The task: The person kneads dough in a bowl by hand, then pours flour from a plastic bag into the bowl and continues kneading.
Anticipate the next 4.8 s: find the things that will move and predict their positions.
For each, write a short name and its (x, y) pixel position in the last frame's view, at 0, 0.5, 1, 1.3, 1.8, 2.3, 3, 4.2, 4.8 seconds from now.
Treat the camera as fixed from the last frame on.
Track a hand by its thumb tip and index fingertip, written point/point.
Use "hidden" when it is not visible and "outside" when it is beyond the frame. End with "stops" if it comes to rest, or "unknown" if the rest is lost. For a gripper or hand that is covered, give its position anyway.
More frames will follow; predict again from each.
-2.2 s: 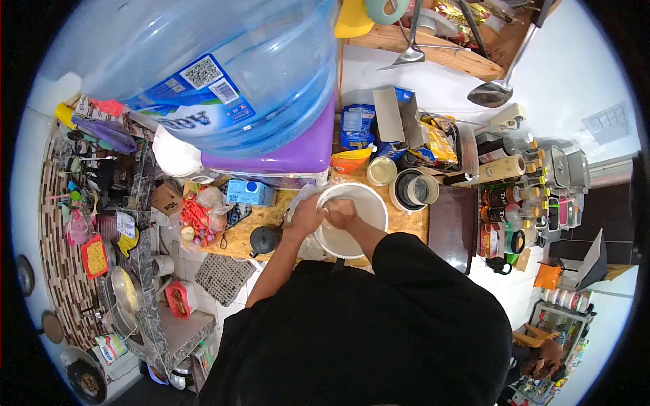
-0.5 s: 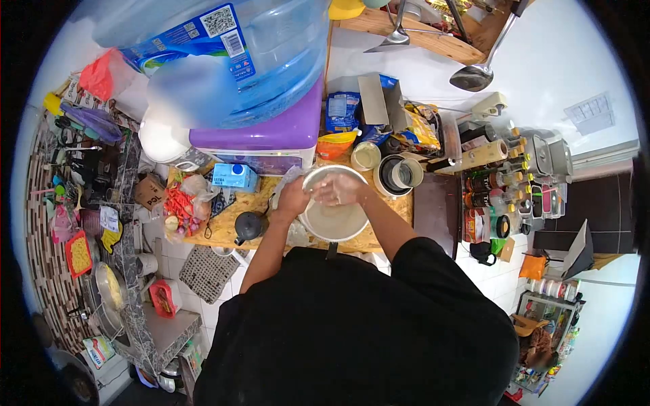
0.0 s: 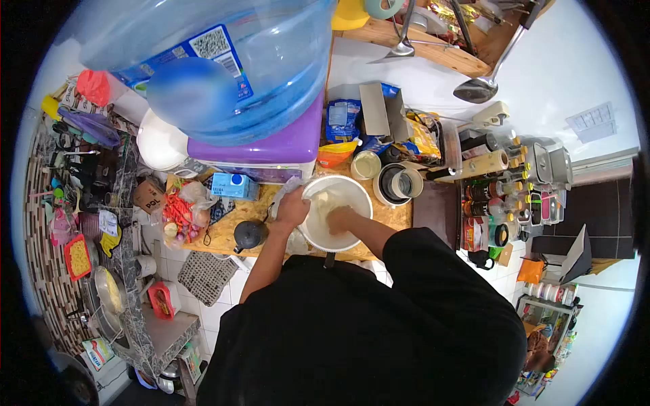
pale dough lump: (325, 206) (322, 203) (316, 209) (312, 214) (318, 210) (321, 206) (318, 207) (316, 221) (318, 210)
right hand: (334, 229)/(337, 224) (319, 215)/(321, 220) (311, 200)/(311, 209) (310, 196)/(311, 198) (323, 188)/(317, 193) (322, 208)/(330, 195) (316, 206)/(319, 205) (311, 213)/(314, 212) (318, 199)/(325, 196)

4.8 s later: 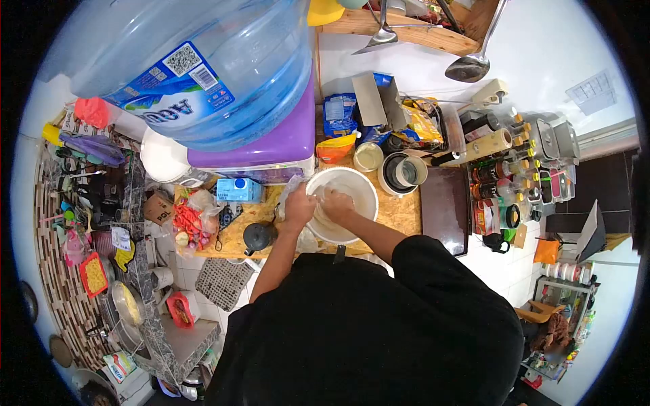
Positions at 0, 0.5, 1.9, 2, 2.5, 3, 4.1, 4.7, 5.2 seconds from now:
pale dough lump: (324, 206) (325, 213) (327, 202) (327, 202) (329, 195) (326, 196) (320, 199) (324, 198) (324, 190)
right hand: (323, 195)/(330, 192) (320, 202)/(323, 199) (328, 190)/(331, 186) (330, 192)/(335, 185) (335, 204)/(345, 191) (327, 200)/(328, 188) (313, 194)/(319, 196) (330, 185)/(327, 195) (309, 211)/(312, 208)

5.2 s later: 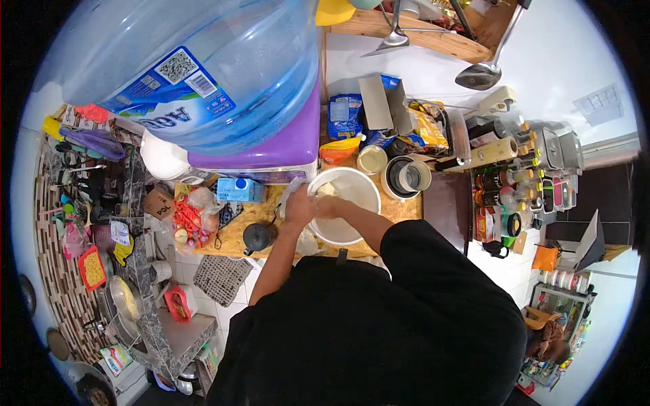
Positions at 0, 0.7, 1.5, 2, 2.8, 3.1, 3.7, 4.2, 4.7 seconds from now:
pale dough lump: (326, 192) (328, 195) (335, 190) (328, 201) (324, 204) (329, 202) (323, 208) (326, 200) (320, 201)
right hand: (310, 212)/(314, 209) (320, 212)/(322, 217) (313, 192)/(313, 199) (329, 184)/(328, 192) (336, 214)/(341, 212) (329, 219)/(337, 218) (315, 205)/(322, 200) (325, 204)/(331, 189) (314, 206)/(325, 190)

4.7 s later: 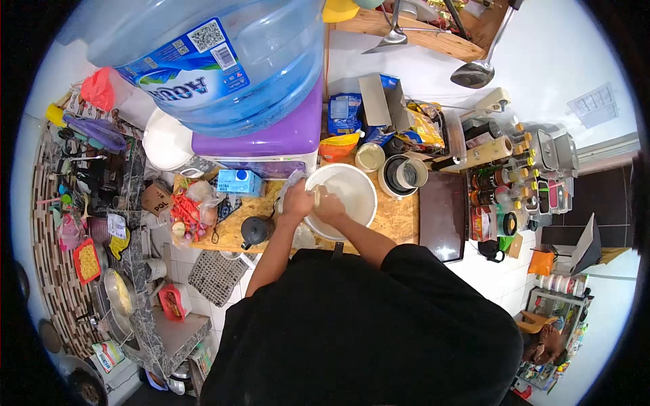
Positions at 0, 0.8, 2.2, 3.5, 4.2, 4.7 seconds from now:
pale dough lump: (319, 196) (334, 202) (340, 204) (331, 206) (323, 195) (339, 204)
right hand: (313, 201)/(324, 186) (329, 209)/(325, 196) (332, 214)/(329, 199) (342, 190)/(339, 180) (316, 198)/(326, 192) (330, 189)/(330, 185)

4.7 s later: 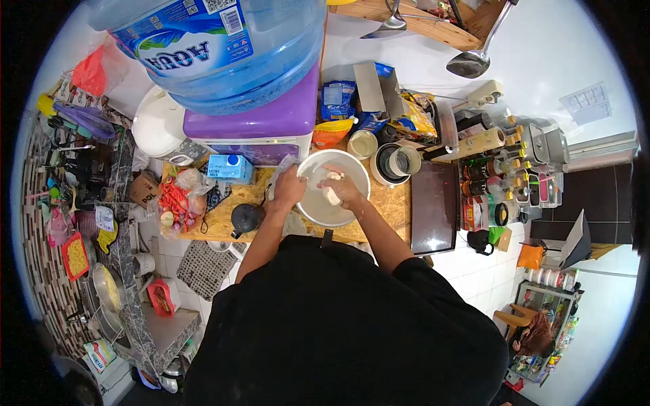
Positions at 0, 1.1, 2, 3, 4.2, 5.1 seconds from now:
pale dough lump: (332, 191) (318, 182) stops
right hand: (322, 175)/(322, 172) (322, 193)/(321, 178) (316, 193)/(317, 192) (337, 154)/(331, 158) (317, 195)/(321, 198) (313, 207)/(319, 210)

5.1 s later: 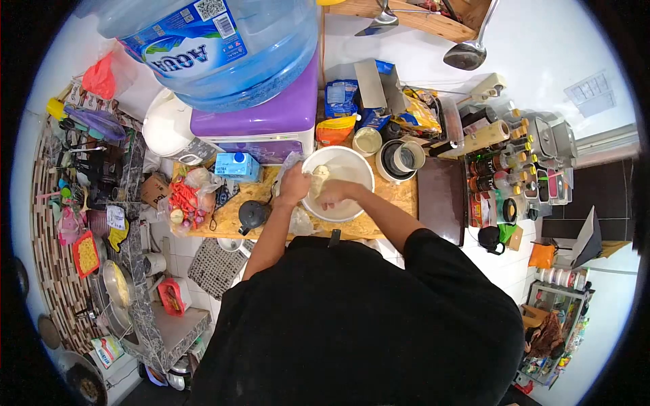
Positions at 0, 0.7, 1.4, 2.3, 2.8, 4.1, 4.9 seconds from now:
pale dough lump: (319, 180) (323, 176) (321, 182) (321, 186) (329, 191) (321, 192) (326, 197)
right hand: (318, 203)/(325, 206) (314, 198)/(319, 201) (326, 187)/(324, 175) (316, 187)/(323, 190) (321, 207)/(327, 210) (327, 173)/(331, 176) (314, 202)/(317, 200)

